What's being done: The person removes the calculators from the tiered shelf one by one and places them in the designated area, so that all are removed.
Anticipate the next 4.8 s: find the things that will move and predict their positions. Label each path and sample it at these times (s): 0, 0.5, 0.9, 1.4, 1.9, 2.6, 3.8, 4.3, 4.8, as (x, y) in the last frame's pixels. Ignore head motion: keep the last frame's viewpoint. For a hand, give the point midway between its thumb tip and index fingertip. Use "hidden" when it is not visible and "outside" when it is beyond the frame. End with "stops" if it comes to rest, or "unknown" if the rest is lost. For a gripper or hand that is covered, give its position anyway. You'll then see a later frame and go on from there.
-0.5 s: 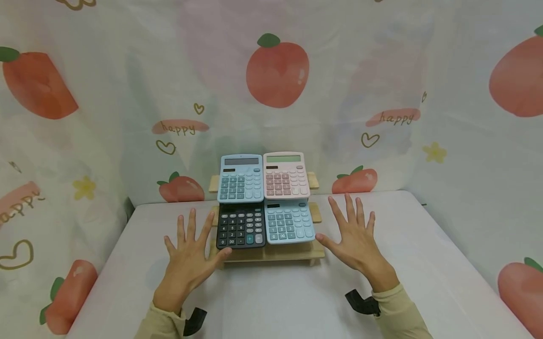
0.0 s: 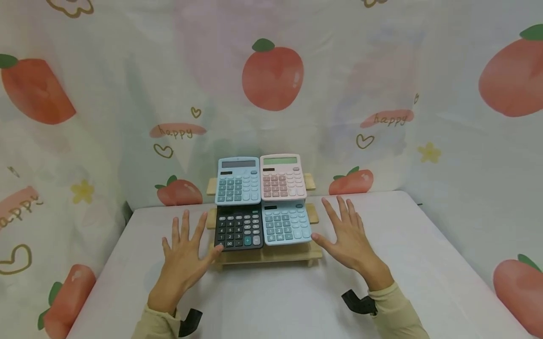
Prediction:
light blue calculator: (286, 222) (286, 222) (286, 222) (286, 222) (286, 222) (286, 223) (288, 223) (297, 225) (309, 223)
right hand: (327, 217) (324, 216) (316, 217) (309, 216) (308, 220) (314, 221) (318, 221) (328, 222) (341, 222)

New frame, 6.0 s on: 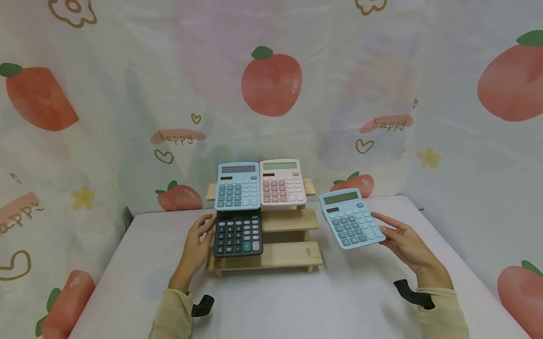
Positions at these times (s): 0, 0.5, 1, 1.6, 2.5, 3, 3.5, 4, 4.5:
light blue calculator: (351, 218) (356, 212) (350, 216) (343, 224) stops
right hand: (381, 219) (386, 215) (380, 221) (372, 226) (373, 228) (373, 228) (376, 224) (372, 218) (361, 214)

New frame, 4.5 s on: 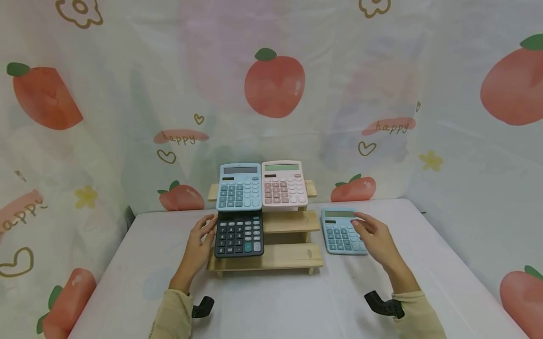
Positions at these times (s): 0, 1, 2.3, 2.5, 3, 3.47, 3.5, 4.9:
black calculator: (239, 234) (239, 234) (239, 234) (240, 233) (239, 232) (245, 234) (246, 234) (270, 253)
right hand: (362, 216) (318, 229) (269, 231) (269, 231) (271, 231) (276, 233) (277, 233) (304, 253)

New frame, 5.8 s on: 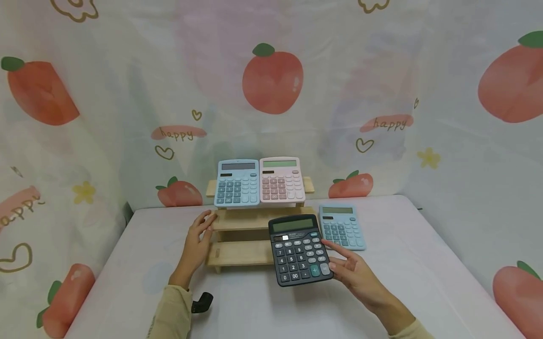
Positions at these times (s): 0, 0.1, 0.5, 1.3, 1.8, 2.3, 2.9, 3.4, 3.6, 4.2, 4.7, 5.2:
black calculator: (300, 249) (303, 249) (322, 247) (346, 241) (364, 232) (371, 227) (374, 223) (379, 222) (380, 222) (386, 221) stops
right hand: (332, 250) (336, 250) (353, 251) (381, 245) (397, 239) (404, 234) (406, 228) (411, 227) (412, 226) (417, 226) (421, 226) (417, 226)

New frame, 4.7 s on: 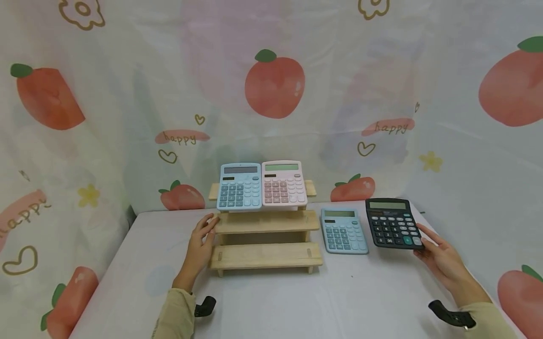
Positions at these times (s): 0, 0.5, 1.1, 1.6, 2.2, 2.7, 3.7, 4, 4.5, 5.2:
right hand: (424, 229) (420, 229) (415, 227) (418, 228) (418, 225) (418, 224) (418, 219) (412, 216) (397, 214) (366, 212)

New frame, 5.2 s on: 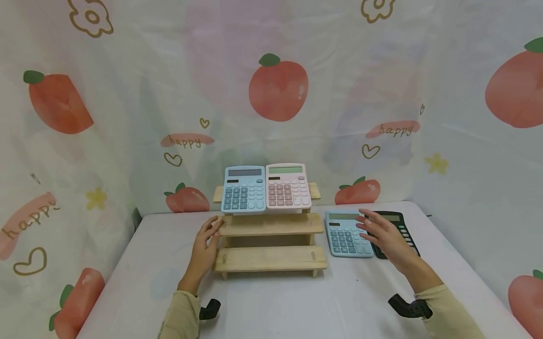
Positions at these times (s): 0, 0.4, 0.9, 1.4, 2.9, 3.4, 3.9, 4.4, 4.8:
pink calculator: (288, 186) (288, 186) (288, 186) (288, 186) (288, 186) (292, 187) (295, 190) (299, 195) (304, 201)
right hand: (371, 214) (355, 212) (336, 207) (324, 199) (317, 193) (320, 196) (325, 198) (331, 204) (337, 209)

